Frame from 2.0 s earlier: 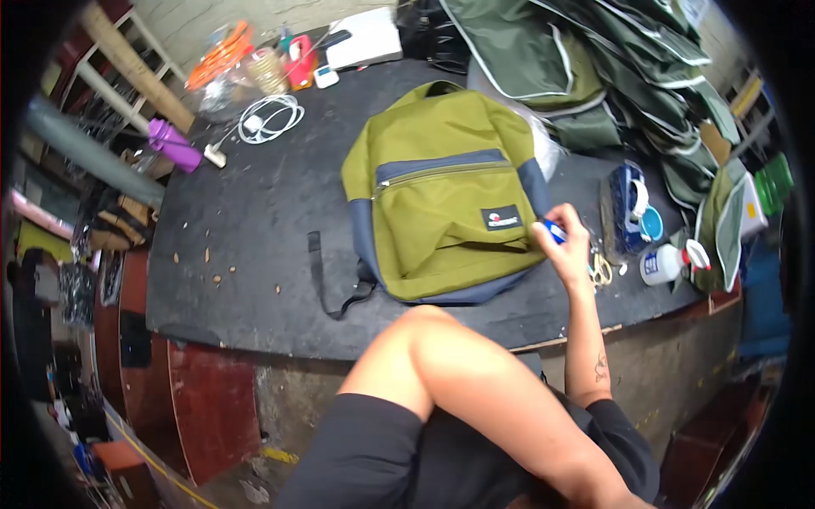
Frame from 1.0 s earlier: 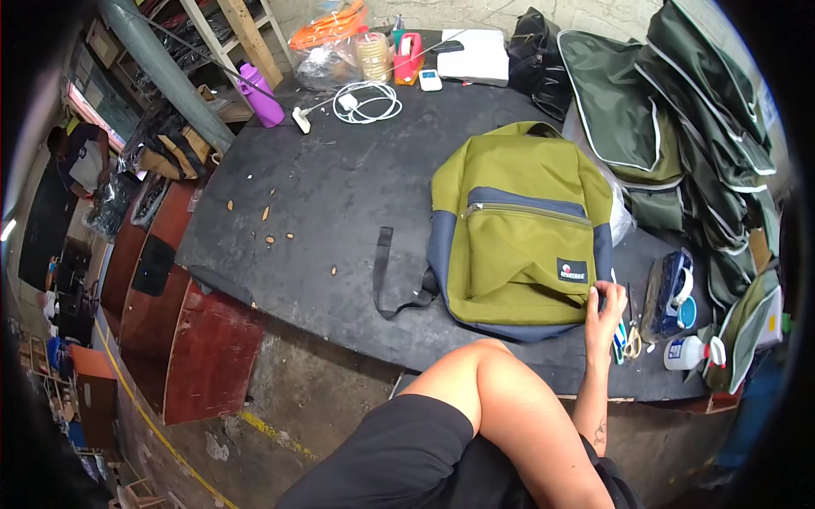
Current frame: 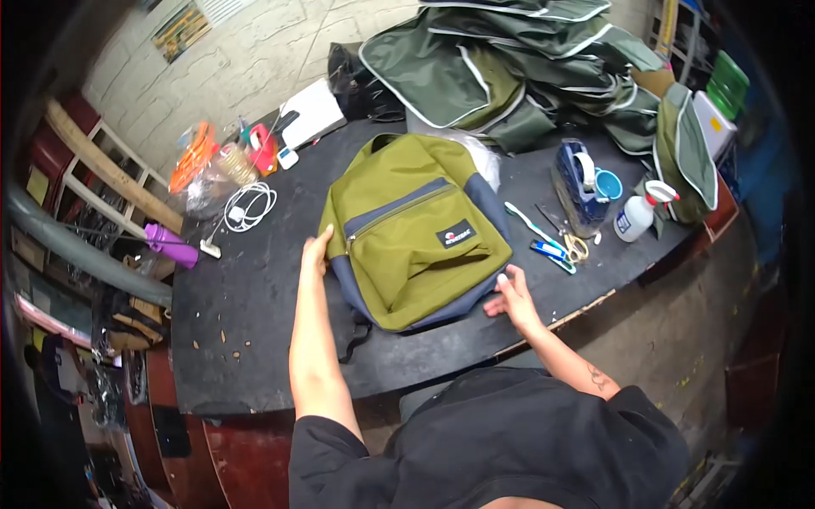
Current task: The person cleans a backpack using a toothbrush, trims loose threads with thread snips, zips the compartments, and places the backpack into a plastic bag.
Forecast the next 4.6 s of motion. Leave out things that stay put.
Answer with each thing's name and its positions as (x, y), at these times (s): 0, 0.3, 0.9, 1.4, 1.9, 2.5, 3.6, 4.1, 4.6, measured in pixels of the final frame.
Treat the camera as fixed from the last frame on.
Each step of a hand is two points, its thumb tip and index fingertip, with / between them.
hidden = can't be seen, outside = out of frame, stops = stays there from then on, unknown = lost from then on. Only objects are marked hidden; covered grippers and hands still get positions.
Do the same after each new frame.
olive green and navy backpack: (415, 233) (401, 251) (380, 328) (386, 315) (405, 317) (326, 244) (394, 232) (408, 248) (395, 243)
left hand: (330, 228)/(330, 234) (300, 298)/(298, 302) (287, 322)/(294, 298) (307, 298)/(314, 278) (352, 301)/(359, 285) (326, 296)/(328, 280) (324, 284)/(349, 257) (292, 270)/(307, 254) unknown
right hand: (499, 276)/(503, 270) (514, 190)/(504, 181) (457, 186)/(431, 198) (458, 170)/(432, 192) (367, 187)/(383, 186) (461, 228)/(403, 243) (483, 206)/(460, 200) (507, 157)/(480, 153) (405, 356)/(394, 340)

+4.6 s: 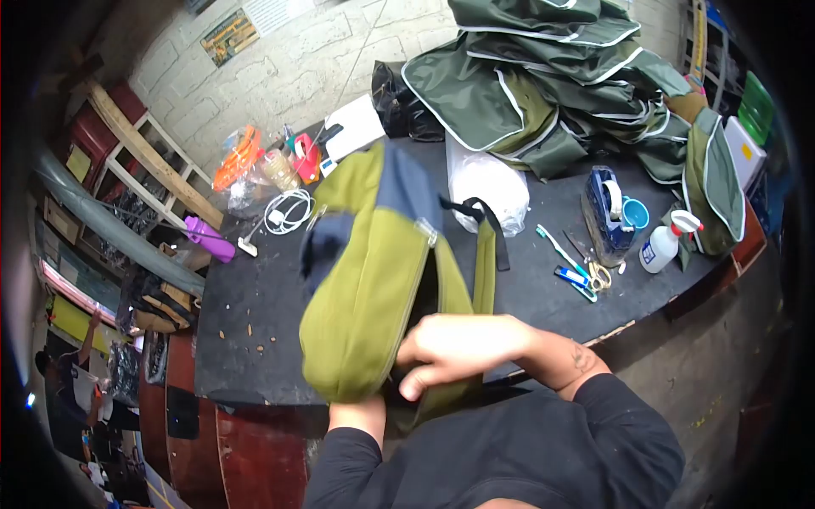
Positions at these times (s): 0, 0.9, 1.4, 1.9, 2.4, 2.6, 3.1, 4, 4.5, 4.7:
olive green and navy backpack: (420, 258) (400, 248) (412, 239) (373, 220) (371, 233) (367, 245) (385, 256) (421, 290) (428, 314) (426, 317)
right hand: (413, 359)/(406, 344) (464, 118)/(462, 128) (437, 106)/(432, 100) (454, 154)/(425, 149) (380, 247)/(369, 233) (405, 257)/(395, 252) (471, 215)/(472, 212) (526, 207)/(480, 208) (429, 181)/(441, 188) (433, 179)/(438, 192)

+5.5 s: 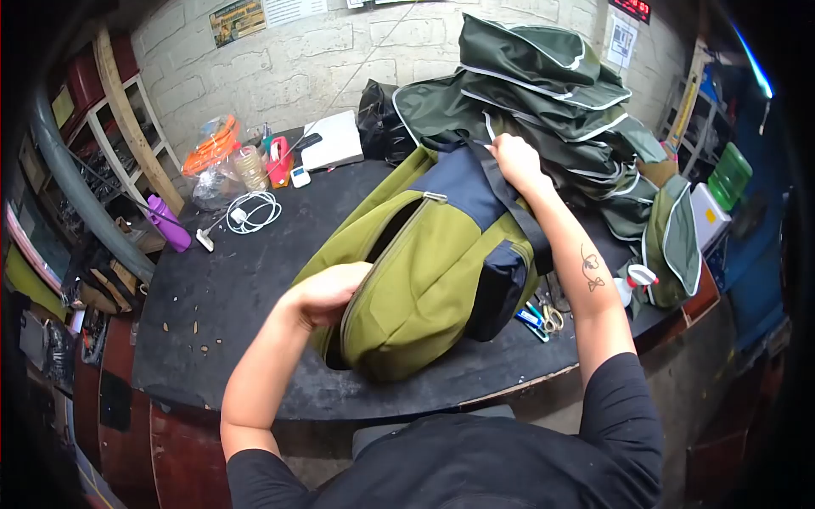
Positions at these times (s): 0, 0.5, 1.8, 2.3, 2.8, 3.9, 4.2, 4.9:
olive green and navy backpack: (420, 261) (423, 266) (410, 220) (407, 192) (411, 216) (384, 191) (383, 192) (390, 213)
left hand: (384, 254)/(402, 259) (424, 219)/(436, 212) (346, 182)/(360, 162) (367, 113)/(367, 85) (366, 89)/(356, 89) (392, 293)/(380, 284) (394, 302)/(384, 295) (308, 170)/(313, 178)
right hand: (485, 147)/(497, 149) (483, 152)/(494, 155) (426, 98)/(413, 88) (489, 111)/(484, 95) (405, 328)/(402, 308) (421, 249)/(428, 250) (411, 267)/(419, 266) (397, 125)/(409, 129)

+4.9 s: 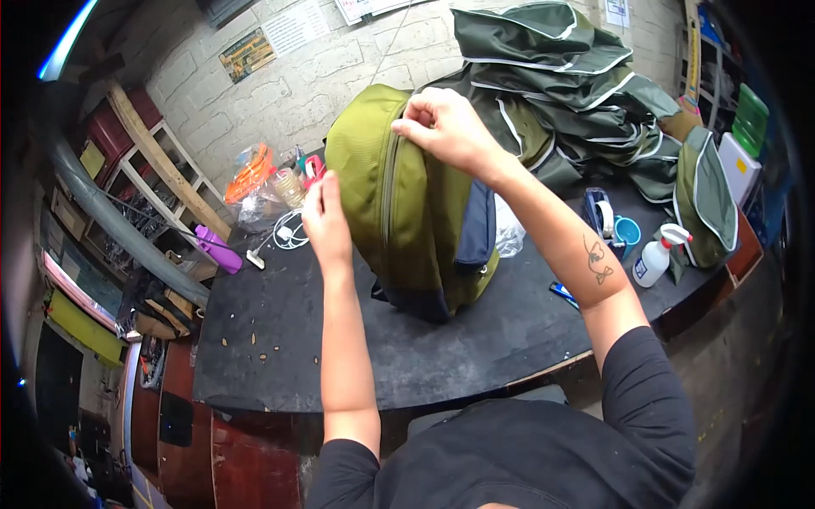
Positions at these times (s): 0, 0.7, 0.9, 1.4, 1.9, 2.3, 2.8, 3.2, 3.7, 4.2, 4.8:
olive green and navy backpack: (410, 204) (399, 208) (405, 210) (408, 211) (406, 209) (406, 213) (415, 185) (405, 185) (413, 214) (424, 240) (427, 245)
left hand: (333, 177)/(338, 184) (279, 133)/(285, 126) (336, 104)/(341, 108) (348, 111)/(348, 120) (345, 106)/(344, 113) (327, 112)/(343, 122) (356, 86)/(354, 95) (397, 171)/(386, 143) (329, 297)/(336, 292) (398, 302)/(365, 279) (376, 327)/(371, 326)
right hand: (398, 126)/(410, 127) (440, 66)/(435, 69) (456, 128)/(449, 125) (515, 157)/(516, 161) (508, 257)/(509, 260) (526, 295)/(529, 296) (532, 273)/(533, 277) (496, 260)/(498, 257) (501, 202)/(501, 195) (491, 257)/(507, 231) (507, 272)/(521, 260)

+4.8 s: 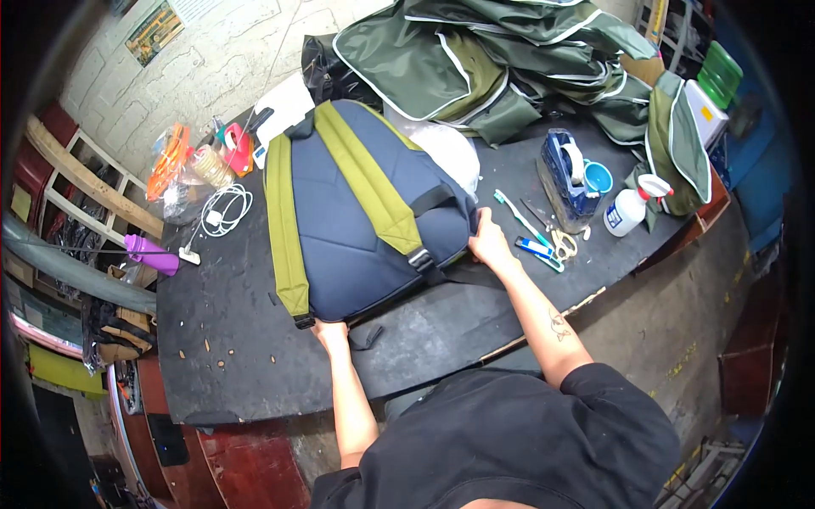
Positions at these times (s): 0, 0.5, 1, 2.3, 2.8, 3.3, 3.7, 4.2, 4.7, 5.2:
olive green and navy backpack: (367, 214) (370, 208) hidden (363, 223) (357, 221) (362, 222) (364, 236) (362, 231) (357, 250) (380, 239)
left hand: (328, 309)/(322, 308) (337, 299)/(322, 291) (319, 322)/(288, 290) (265, 212)/(253, 185) (248, 206)/(245, 181) (245, 241)/(236, 224) (424, 334)/(424, 321) (402, 346)/(390, 326) (465, 266)/(465, 253) (334, 181)/(340, 169)
right hand: (465, 232)/(480, 215) (373, 301)/(349, 264) unknown

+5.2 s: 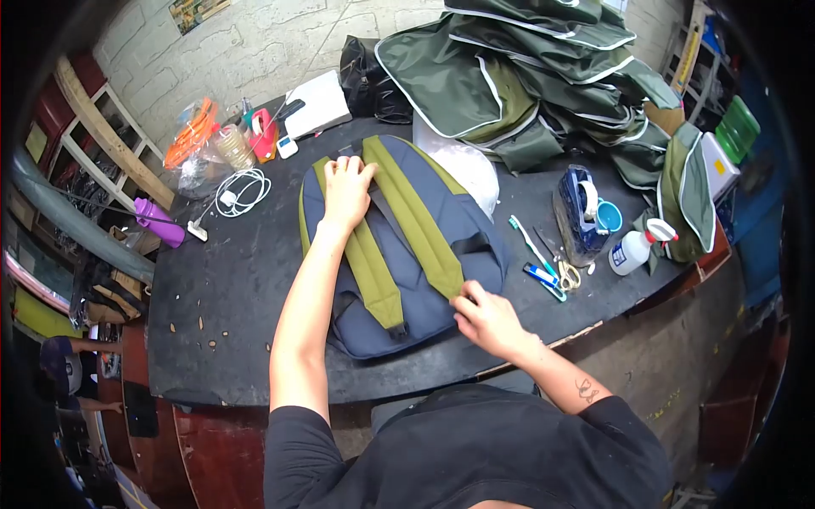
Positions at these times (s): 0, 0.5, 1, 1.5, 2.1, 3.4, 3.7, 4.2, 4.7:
teal and white toothbrush: (532, 246) (532, 246) (532, 246) (532, 246) (532, 246) (430, 189) (423, 189) (423, 185) (425, 180)
left hand: (363, 182)/(370, 170) (398, 181)/(369, 158) (415, 200)/(387, 166) (415, 205)/(389, 173) (473, 300)/(457, 253) unknown
right hand: (460, 319)/(457, 305) (443, 349)/(433, 322) (453, 341)/(439, 328) (455, 342)/(440, 327) (494, 299)/(497, 279) (437, 205)/(436, 197) (421, 208)/(426, 206) (413, 214)/(414, 216) (419, 200)/(420, 197)

